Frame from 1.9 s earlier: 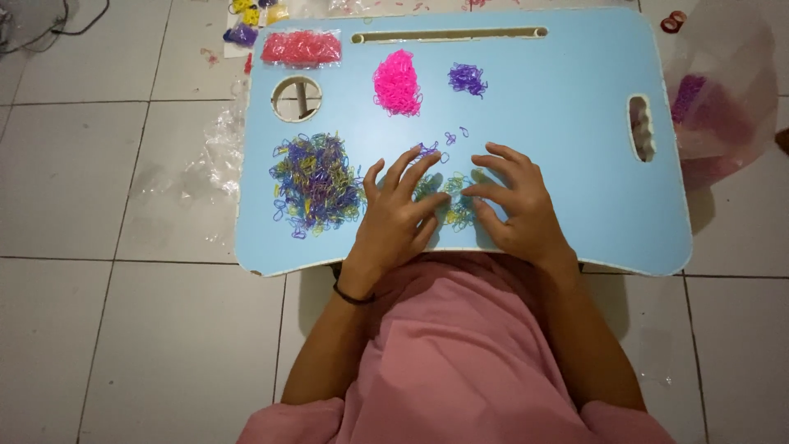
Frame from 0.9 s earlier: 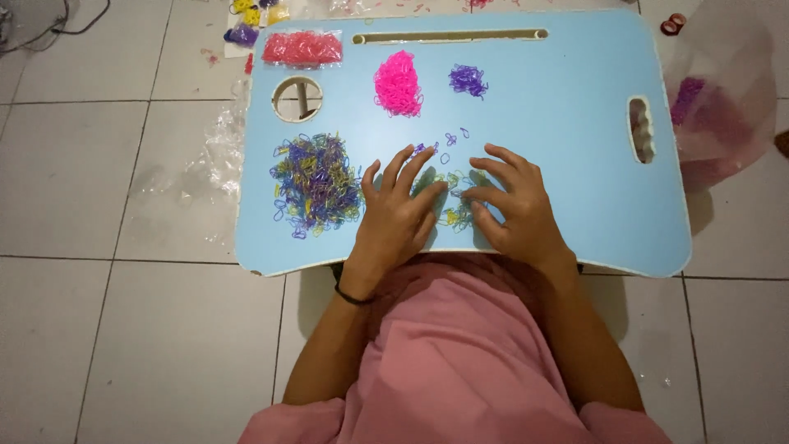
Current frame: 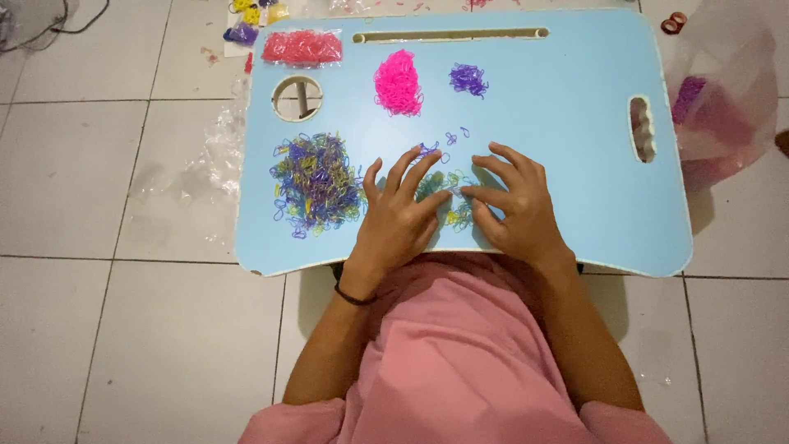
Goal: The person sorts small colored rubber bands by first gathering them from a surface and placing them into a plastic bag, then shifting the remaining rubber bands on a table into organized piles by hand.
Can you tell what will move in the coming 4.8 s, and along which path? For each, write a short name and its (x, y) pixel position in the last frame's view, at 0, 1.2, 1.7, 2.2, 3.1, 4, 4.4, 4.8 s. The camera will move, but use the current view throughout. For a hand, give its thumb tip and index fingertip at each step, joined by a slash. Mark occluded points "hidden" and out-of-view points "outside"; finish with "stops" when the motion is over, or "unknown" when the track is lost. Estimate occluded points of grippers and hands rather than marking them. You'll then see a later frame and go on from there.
left hand: (435, 206)/(447, 197) (433, 202)/(449, 189) (450, 205)/(463, 172) (441, 197)/(438, 188) (438, 209)/(452, 208) (434, 206)/(448, 197) stops
right hand: (475, 197)/(463, 193) (463, 204)/(456, 203) (476, 192)/(467, 183) (472, 188)/(462, 169) (483, 199)/(460, 199) (478, 208)/(458, 204) (479, 202)/(459, 192) (480, 200)/(460, 195)

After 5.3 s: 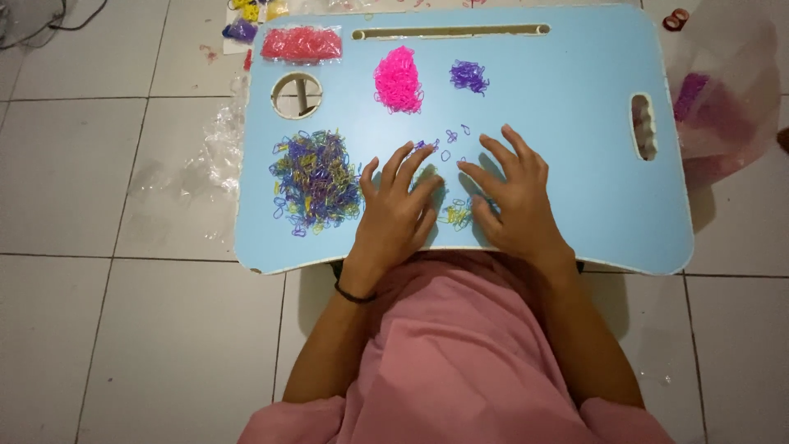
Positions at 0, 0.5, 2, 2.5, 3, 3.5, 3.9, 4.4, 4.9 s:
small bunch of yellow, green and blue rubber bands: (459, 211) (462, 209) (456, 210) hidden hidden hidden (548, 207) (560, 182) hidden
left hand: (429, 197)/(441, 185) (429, 197)/(443, 173) (379, 174)/(388, 148) stops
right hand: (479, 192)/(457, 167) (495, 188)/(472, 172) (441, 210)/(443, 203) (436, 217)/(431, 207) (469, 208)/(465, 185) (504, 199)/(506, 177) (546, 176)/(546, 167) (529, 181)/(562, 131) (512, 182)/(529, 140)

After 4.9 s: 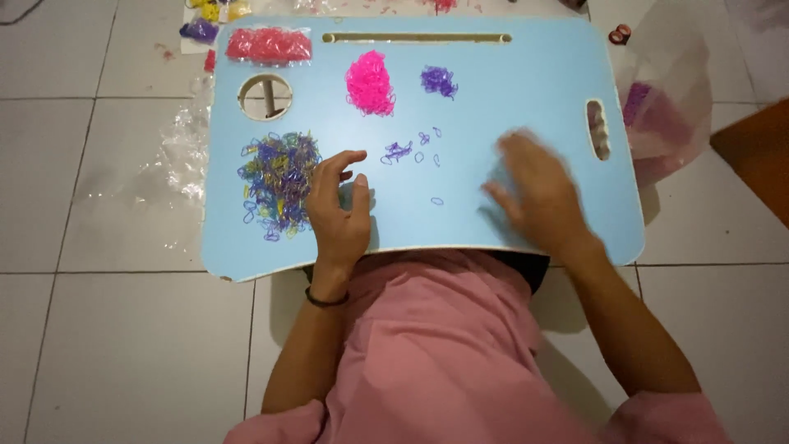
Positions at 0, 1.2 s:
few loose purple rubber bands: (404, 150) (421, 128)
left hand: (357, 174)/(364, 150) (332, 171)/(336, 154)
right hand: (484, 184)/(498, 143) (397, 159)/(409, 163)

